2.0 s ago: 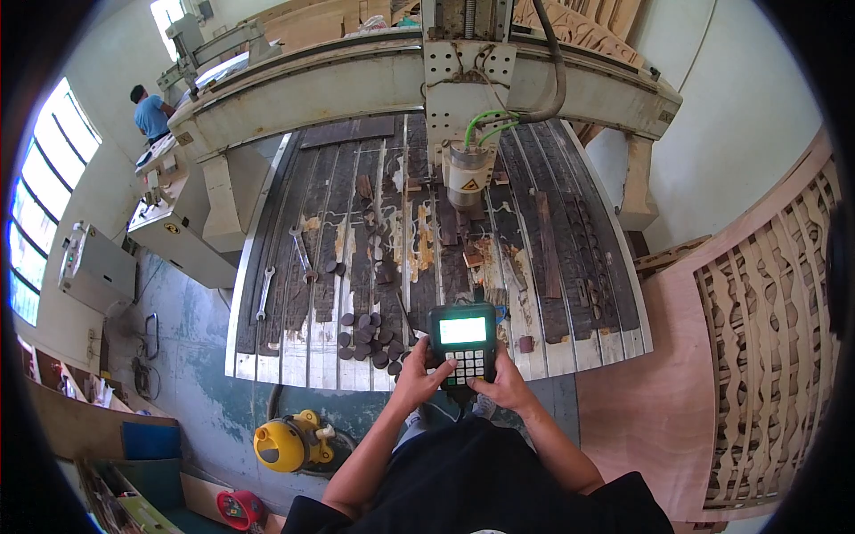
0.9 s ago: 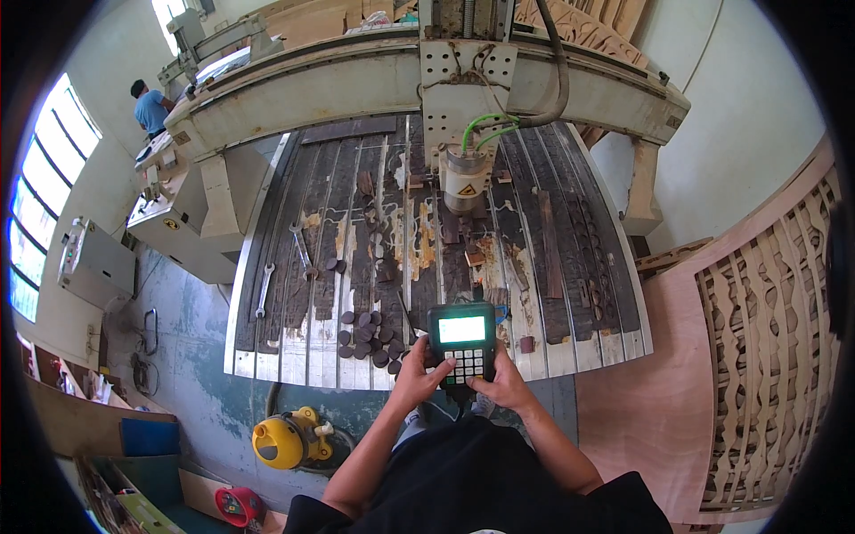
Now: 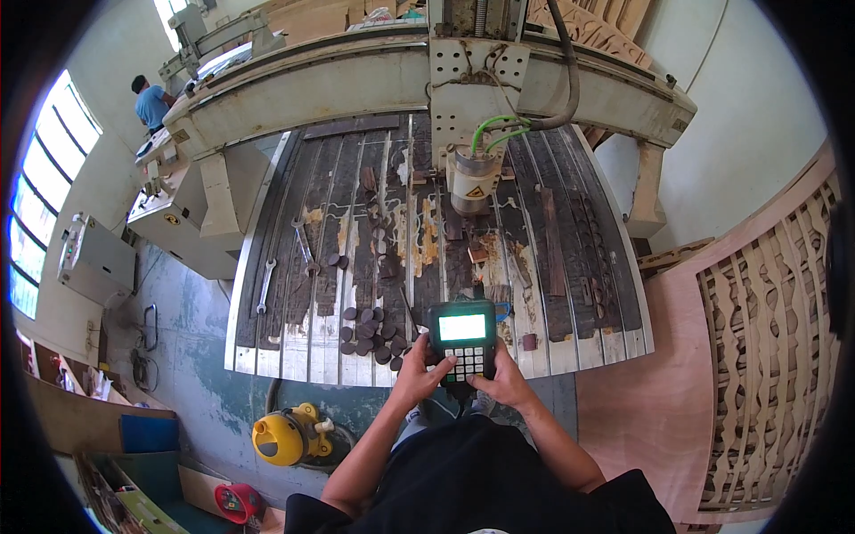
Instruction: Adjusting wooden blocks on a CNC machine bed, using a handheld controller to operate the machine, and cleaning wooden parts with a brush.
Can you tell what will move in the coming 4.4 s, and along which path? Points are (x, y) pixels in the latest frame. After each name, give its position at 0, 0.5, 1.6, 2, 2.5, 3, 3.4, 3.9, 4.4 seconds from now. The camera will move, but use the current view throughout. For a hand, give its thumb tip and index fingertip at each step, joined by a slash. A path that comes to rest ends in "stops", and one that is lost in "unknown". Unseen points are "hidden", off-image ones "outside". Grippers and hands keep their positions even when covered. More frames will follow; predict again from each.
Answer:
handheld CNC controller with keypad: (462, 340) (402, 337) (313, 358) (296, 360) (290, 363) (283, 334) (294, 315) stops
left hand: (454, 357)/(438, 334) (403, 360)/(387, 337) (339, 391)/(321, 355) (323, 392)/(308, 358) (315, 401)/(307, 367) (303, 355)/(292, 337) (308, 329)/(296, 316) (303, 337)/(290, 329) (320, 431)/(312, 427)
right hand: (468, 377)/(478, 335) (414, 372)/(425, 327) (344, 392)/(352, 348) (331, 399)/(332, 346) (329, 408)/(323, 351) (394, 395)/(403, 350) (440, 405)/(455, 371) (405, 333)/(415, 318) (391, 270)/(404, 257)

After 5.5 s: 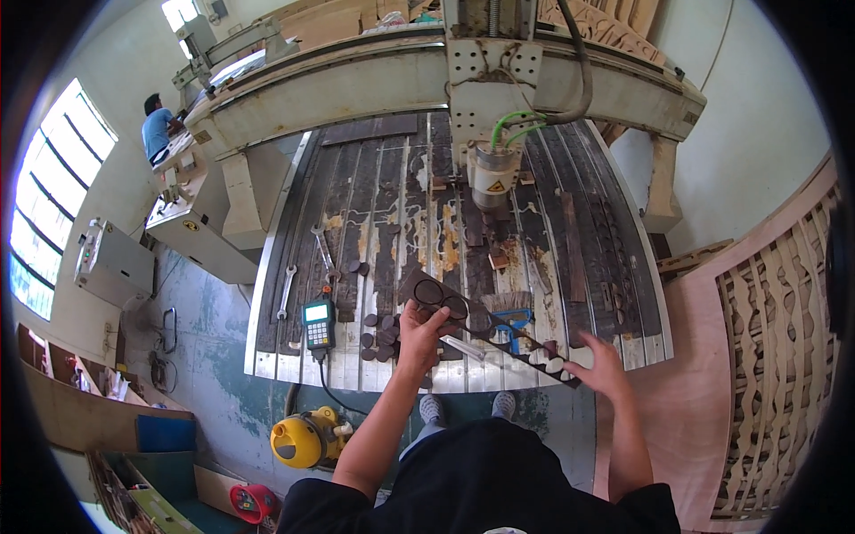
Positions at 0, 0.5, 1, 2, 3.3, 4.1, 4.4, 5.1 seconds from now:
dark wooden strip with round cutouts: (498, 332) (516, 354) (488, 351) (487, 354) (505, 353) (510, 356) (508, 354) (525, 359)
dark wooden disc: (454, 307) hidden hidden (447, 342) (458, 343) (464, 345) (463, 340) (478, 350)
left hand: (447, 308)/(438, 294) (465, 333)/(469, 330) (454, 334)/(457, 328) (439, 337)/(439, 331) (461, 345)/(457, 330) (459, 345)/(459, 334) (463, 344)/(463, 332) (438, 343)/(444, 339)
right hand: (565, 371)/(580, 335) (524, 364)/(523, 328) (515, 358)/(510, 324) (508, 357)/(500, 326) (520, 359)/(515, 327) (527, 364)/(520, 331) (524, 367)/(519, 332) (543, 366)/(536, 333)

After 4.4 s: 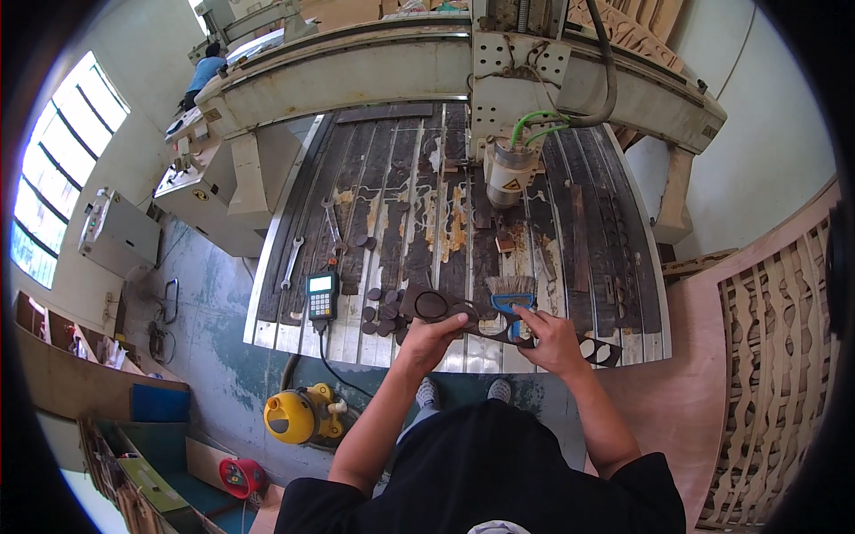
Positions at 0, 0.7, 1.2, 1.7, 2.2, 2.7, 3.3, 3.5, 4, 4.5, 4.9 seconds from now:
dark wooden strip with round cutouts: (508, 327) (525, 332) (543, 329) (580, 324) (571, 327) (586, 321) (579, 324) (575, 340) (560, 344) (545, 352) (537, 353)
dark wooden disc: (464, 314) (478, 323) (500, 336) (522, 344) (520, 332) (517, 335) (514, 334) hidden hidden hidden hidden
left hand: (463, 317)/(464, 306) (439, 313)/(445, 310) (454, 357)/(462, 339) (453, 369)/(455, 345) (466, 330)/(478, 333) (447, 324)/(474, 330) (457, 326)/(475, 335) (458, 326)/(464, 325) (498, 348)/(480, 337) (496, 347)/(480, 342) (493, 352)/(476, 345)
right hand: (521, 346)/(518, 309) (540, 345)/(535, 311) (579, 323)/(578, 310) (610, 322)/(614, 307) (597, 315)/(598, 300) (605, 311)/(608, 295) (553, 340)/(548, 314) (540, 356)/(535, 339) (514, 352)/(527, 344) (498, 359)/(508, 346) (492, 363)/(498, 350)

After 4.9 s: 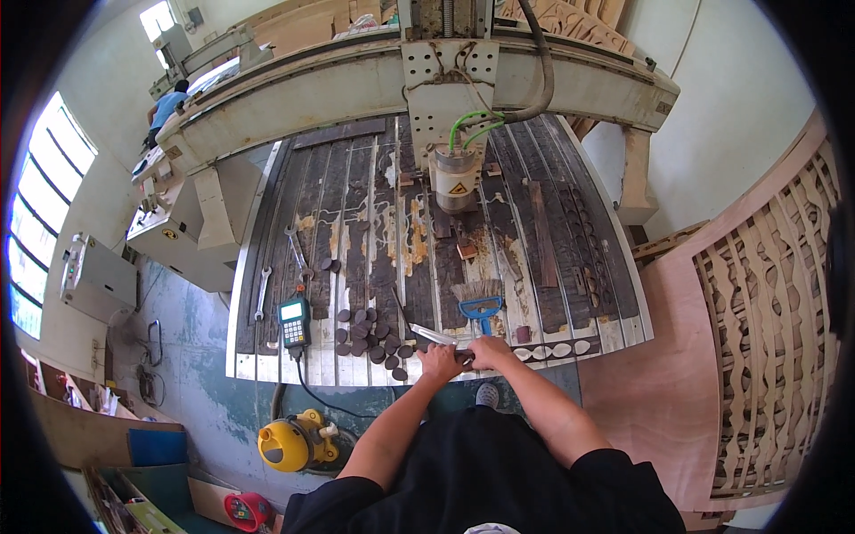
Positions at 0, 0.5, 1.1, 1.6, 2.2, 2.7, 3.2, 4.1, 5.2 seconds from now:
dark wooden strip with round cutouts: (513, 354) (511, 353) (510, 352) (508, 352) (512, 310) (515, 261) (501, 255) (500, 246) (522, 247)
dark wooden disc: hidden hidden hidden hidden hidden (478, 315) (479, 310) (482, 317) (502, 320)
left hand: (469, 359)/(452, 354) (469, 359)/(451, 350) (469, 360)/(449, 348) (465, 357)/(448, 355) (456, 368)/(467, 349) (457, 349)/(472, 317) (463, 343)/(474, 307) (475, 343)/(478, 306) (481, 354)/(488, 315)
right hand: (469, 369)/(474, 356) (472, 364)/(473, 353) (472, 365)/(473, 350) (474, 365)/(467, 354) (487, 354)/(487, 326) (500, 323)/(491, 272) (492, 320)/(495, 283) (491, 322)/(503, 311) (497, 321)/(499, 307)

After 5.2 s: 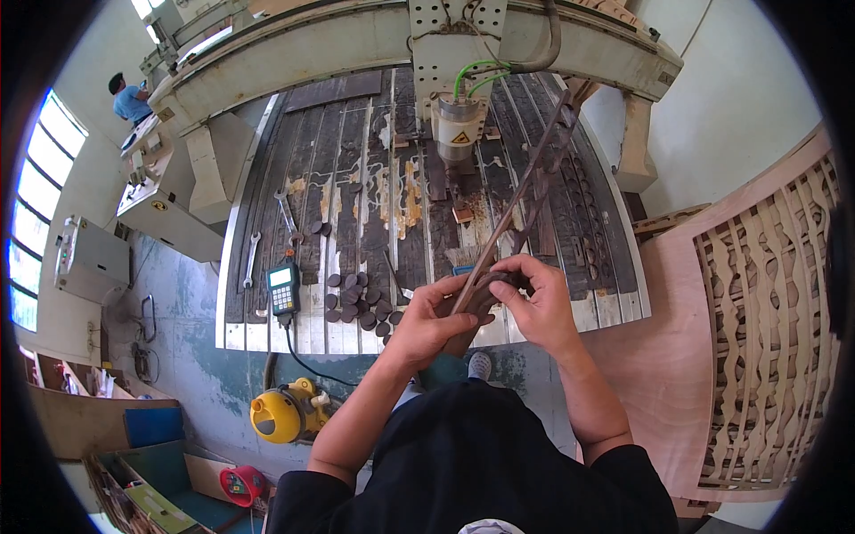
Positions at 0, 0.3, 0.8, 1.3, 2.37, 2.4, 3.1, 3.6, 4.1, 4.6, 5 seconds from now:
dark wooden strip with round cutouts: (524, 207) (531, 215) (486, 194) (535, 229) (494, 275) (502, 285) (576, 253) (594, 233) (549, 52) outside (501, 146)
dark wooden disc: (501, 284) (511, 284) (586, 267) (571, 302) (488, 304) (491, 302) hidden hidden hidden hidden hidden
left hand: (477, 320)/(485, 279) (480, 324)/(489, 280) (438, 317)/(447, 273) (452, 344)/(468, 308) (427, 350)/(448, 314) (431, 348)/(452, 310) (433, 280)/(456, 281) (412, 258)/(437, 246) (333, 251)/(343, 220) (288, 284)/(291, 249) (356, 323)/(346, 287)
right hand: (495, 286)/(497, 271) (512, 276)/(512, 267) (584, 280)/(597, 265) (572, 320)/(592, 321) (493, 307)/(480, 287) (496, 304)/(483, 284) (561, 276)/(558, 260) (598, 253)/(595, 234) (583, 73)/(562, 55) (526, 23)/(494, 3) (472, 215)/(456, 195)

